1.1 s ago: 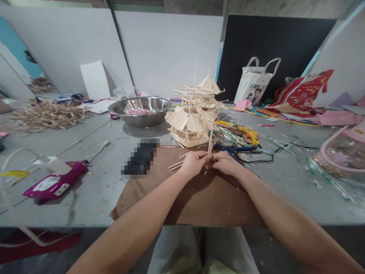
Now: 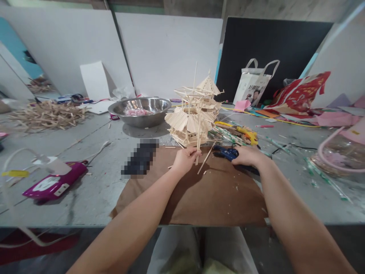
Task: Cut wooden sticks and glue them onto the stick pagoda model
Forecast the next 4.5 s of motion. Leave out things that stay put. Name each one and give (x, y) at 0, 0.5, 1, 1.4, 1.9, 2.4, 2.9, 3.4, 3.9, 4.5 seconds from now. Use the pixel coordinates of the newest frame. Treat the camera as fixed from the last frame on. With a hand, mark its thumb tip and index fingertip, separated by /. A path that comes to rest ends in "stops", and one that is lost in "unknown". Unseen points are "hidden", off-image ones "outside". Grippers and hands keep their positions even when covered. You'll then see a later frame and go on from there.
blue cutting pliers: (230, 154) (232, 140) (222, 146) (219, 151) (218, 154) (218, 153) (216, 150) stops
small bunch of wooden sticks: (198, 143) (199, 145) (203, 153) (207, 157) (207, 158) (206, 157) (204, 153) (206, 143) stops
left hand: (200, 153)/(201, 155) (200, 153)/(200, 158) (205, 165)/(204, 170) (206, 168)/(207, 173) (205, 169)/(206, 174) (205, 167)/(204, 173) (204, 162)/(202, 168) (206, 156)/(203, 157) (199, 150)/(196, 159) (198, 151)/(195, 157)
right hand: (233, 162)/(234, 155) (237, 152)/(236, 145) (227, 155)/(216, 142) (224, 160)/(210, 149) (223, 162)/(210, 153) (222, 162)/(215, 157) (221, 160)/(218, 158) (219, 155)/(218, 154) (214, 156)/(212, 144) (215, 159)/(209, 145)

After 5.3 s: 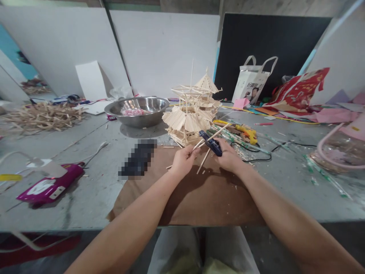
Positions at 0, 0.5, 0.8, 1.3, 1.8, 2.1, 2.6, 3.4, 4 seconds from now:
small bunch of wooden sticks: (204, 142) (206, 143) (205, 144) (203, 146) (200, 146) (198, 147) (194, 147) stops
right hand: (214, 155)/(212, 141) (215, 161)/(206, 145) (216, 156)/(211, 141) (216, 156)/(212, 142) (215, 154)/(213, 142) (216, 156)/(213, 143) (215, 156)/(212, 143) (217, 157)/(214, 146) (219, 157)/(217, 154)

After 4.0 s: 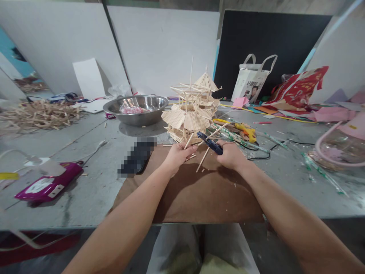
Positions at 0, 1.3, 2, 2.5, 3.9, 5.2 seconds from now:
blue cutting pliers: (212, 145) (229, 163) (229, 158) (225, 148) (239, 154) (239, 154)
small bunch of wooden sticks: (190, 144) (201, 152) (195, 144) (189, 150) (194, 148) (193, 148)
long wooden stick: (203, 158) (203, 158) (203, 158) (203, 158) (211, 154) (210, 155)
left hand: (198, 147)/(194, 153) (199, 157)/(198, 164) (194, 151)/(194, 155) (194, 149)/(194, 148) (200, 153)/(201, 154) (199, 153)/(201, 154)
right hand: (218, 156)/(215, 152) (211, 145)/(221, 163) (218, 142)/(223, 163) (220, 153)/(233, 147) (209, 152)/(212, 154) (205, 152)/(209, 155)

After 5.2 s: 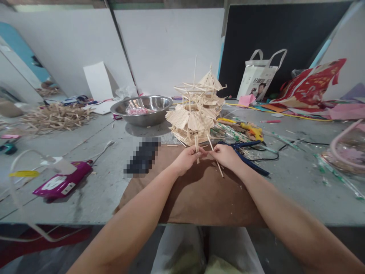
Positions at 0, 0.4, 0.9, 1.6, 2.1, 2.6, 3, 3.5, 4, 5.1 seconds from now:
small bunch of wooden sticks: (197, 148) (197, 148) (199, 150) (203, 152) (204, 153) (204, 154) (205, 153) (205, 153) (207, 149) (190, 158)
long wooden stick: (215, 155) (217, 151) (211, 147) (208, 144) (208, 142) (208, 142) (210, 141) (210, 141) (212, 136) (215, 139)
left hand: (203, 153)/(205, 154) (204, 153)/(205, 154) (207, 156)/(208, 157) (210, 160)/(214, 158) (211, 162)/(215, 161) (211, 162)/(213, 165) (211, 162)/(213, 164) (212, 162)/(214, 164) (208, 160)/(209, 164) (189, 154)/(187, 157)
right hand: (210, 152)/(213, 155) (212, 149)/(217, 154) (207, 151)/(208, 156) (206, 151)/(203, 153) (204, 153)/(202, 155) (206, 150)/(203, 151) (207, 148)/(205, 148) (207, 148)/(206, 148) (206, 151)/(208, 150) (210, 145)/(211, 146)

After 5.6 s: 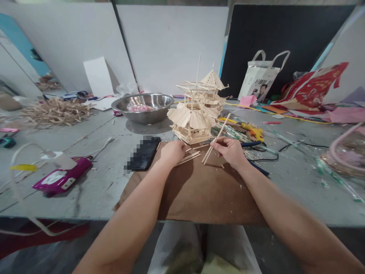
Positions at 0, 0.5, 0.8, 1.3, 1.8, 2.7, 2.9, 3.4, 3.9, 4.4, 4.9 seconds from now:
blue cutting pliers: (249, 155) (249, 155) (249, 155) (249, 155) (228, 149) (235, 151) (235, 153) (230, 159) (227, 159) (236, 142) (224, 150)
long wooden stick: (216, 138) (214, 138) (212, 139) (210, 141) (205, 140) (207, 141) (208, 140) (207, 139) (206, 137) (206, 136) (216, 135)
left hand: (186, 148)/(185, 150) (210, 156)/(213, 153) (210, 155)/(212, 156) (208, 155)/(209, 160) (206, 152)/(207, 157) (206, 153)/(208, 157) (206, 153)/(208, 157) (207, 152)/(208, 156) (205, 151)/(206, 155) (203, 150)/(204, 155) (202, 152)/(202, 153)
right hand: (212, 144)/(213, 146) (208, 149)/(208, 151) (207, 150)/(207, 153) (207, 148)/(206, 153) (223, 158)/(222, 144) (242, 167)/(238, 156) (244, 166)/(236, 160) (242, 173)/(232, 146) (239, 171)/(235, 160) (239, 155)/(244, 144) (228, 163)/(229, 145)

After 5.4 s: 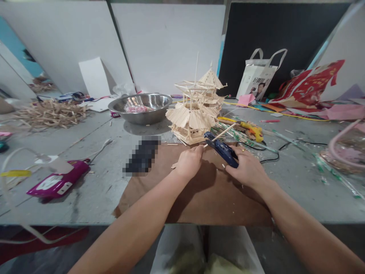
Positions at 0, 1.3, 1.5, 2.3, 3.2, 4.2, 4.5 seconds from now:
blue cutting pliers: (225, 151) (237, 168) (238, 169) (238, 169) (235, 164) (235, 155) (235, 155)
long wooden stick: (218, 136) (220, 154) (220, 154) (219, 154) (217, 146) (217, 137) (214, 134)
left hand: (200, 155)/(202, 151) (209, 167)/(207, 169) (210, 167)/(207, 169) (209, 167)/(207, 169) (205, 160)/(205, 160) (198, 149)/(201, 146) (197, 147)/(199, 143)
right hand: (228, 164)/(226, 147) (230, 154)/(237, 173) (230, 154)/(237, 173) (231, 155)/(235, 172) (234, 172)/(233, 170) (242, 167)/(230, 164) (242, 166)/(227, 163)

